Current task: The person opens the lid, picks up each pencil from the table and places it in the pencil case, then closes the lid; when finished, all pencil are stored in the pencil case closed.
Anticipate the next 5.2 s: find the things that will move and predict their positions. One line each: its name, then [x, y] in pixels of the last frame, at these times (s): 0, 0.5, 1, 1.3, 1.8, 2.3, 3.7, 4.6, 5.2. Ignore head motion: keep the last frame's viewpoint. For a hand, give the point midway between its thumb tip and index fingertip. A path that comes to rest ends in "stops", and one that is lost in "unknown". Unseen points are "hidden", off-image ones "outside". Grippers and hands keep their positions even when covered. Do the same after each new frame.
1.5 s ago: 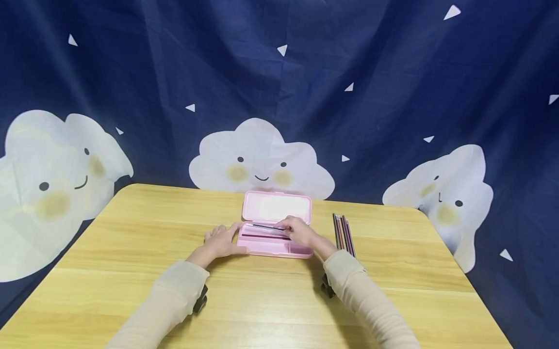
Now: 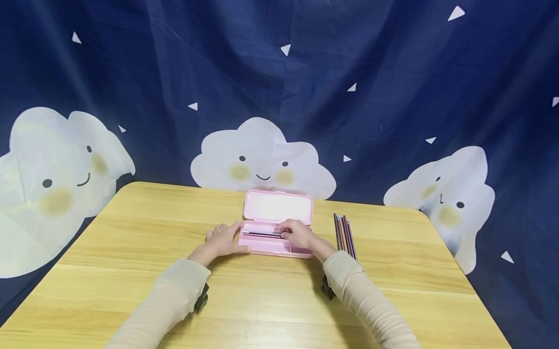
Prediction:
right hand: [276, 234] [281, 234] [290, 237] [300, 236] [316, 234] [333, 233] [352, 245] [354, 244] [361, 243]

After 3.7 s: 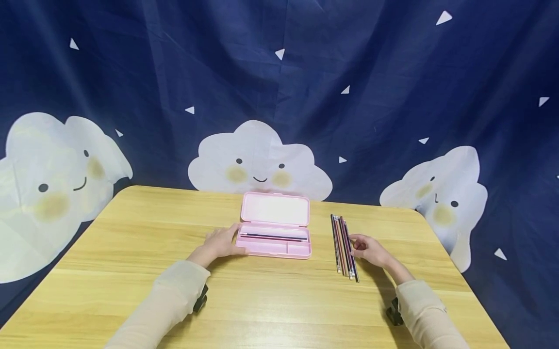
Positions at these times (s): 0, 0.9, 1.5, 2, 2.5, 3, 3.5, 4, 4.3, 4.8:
dark blue striped pencil: [350, 248] [355, 250] [360, 248] [360, 245] [351, 231] [332, 226] [314, 231] [297, 232] [290, 231] [282, 230]
right hand: [349, 245] [350, 244] [358, 243] [358, 240] [347, 230] [332, 228] [315, 234] [299, 234] [292, 234] [283, 232]

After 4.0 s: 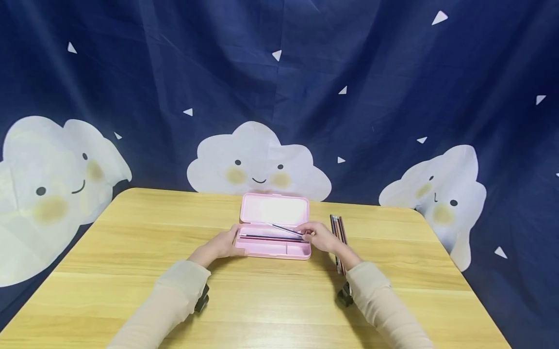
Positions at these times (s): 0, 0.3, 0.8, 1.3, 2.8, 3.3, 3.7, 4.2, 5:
dark blue striped pencil: [296, 233] [289, 232] [281, 231] [276, 232] stops
right hand: [298, 235] [291, 235] [282, 233] [275, 232] [275, 232] [291, 229] [303, 228] [317, 226] [338, 233]

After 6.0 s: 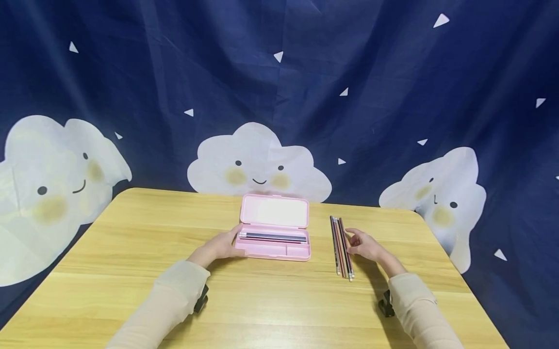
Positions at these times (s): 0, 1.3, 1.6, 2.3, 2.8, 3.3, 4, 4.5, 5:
red pencil: [347, 248] [357, 244] [358, 235] [329, 224] [310, 223] [292, 224] [278, 229] [274, 229] [272, 230]
right hand: [346, 241] [354, 243] [355, 233] [329, 226] [314, 228] [296, 229] [282, 232] [276, 233] [274, 231]

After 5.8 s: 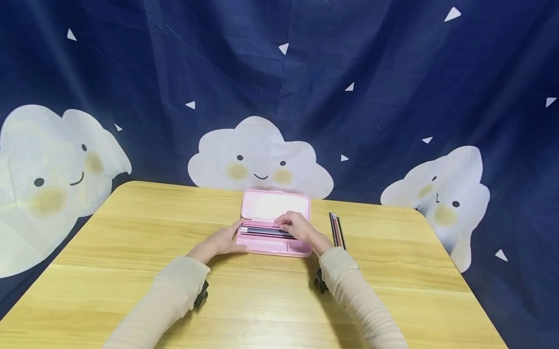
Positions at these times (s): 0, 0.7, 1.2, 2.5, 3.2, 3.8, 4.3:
black pencil: [341, 243] [341, 243] [341, 243] [345, 247] [348, 246] [352, 243] [351, 236]
right hand: [276, 226] [299, 225] [315, 227] [342, 238] [345, 239] [347, 238] [346, 230]

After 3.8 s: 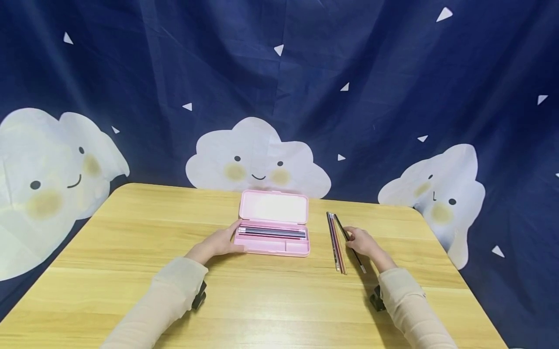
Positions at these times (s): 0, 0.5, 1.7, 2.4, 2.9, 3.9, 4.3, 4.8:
black pencil: [349, 242] [348, 234] [309, 222] [285, 227] [274, 230] [270, 233] stops
right hand: [344, 237] [343, 229] [306, 223] [287, 230] [277, 233] [269, 235] [270, 234] [280, 231]

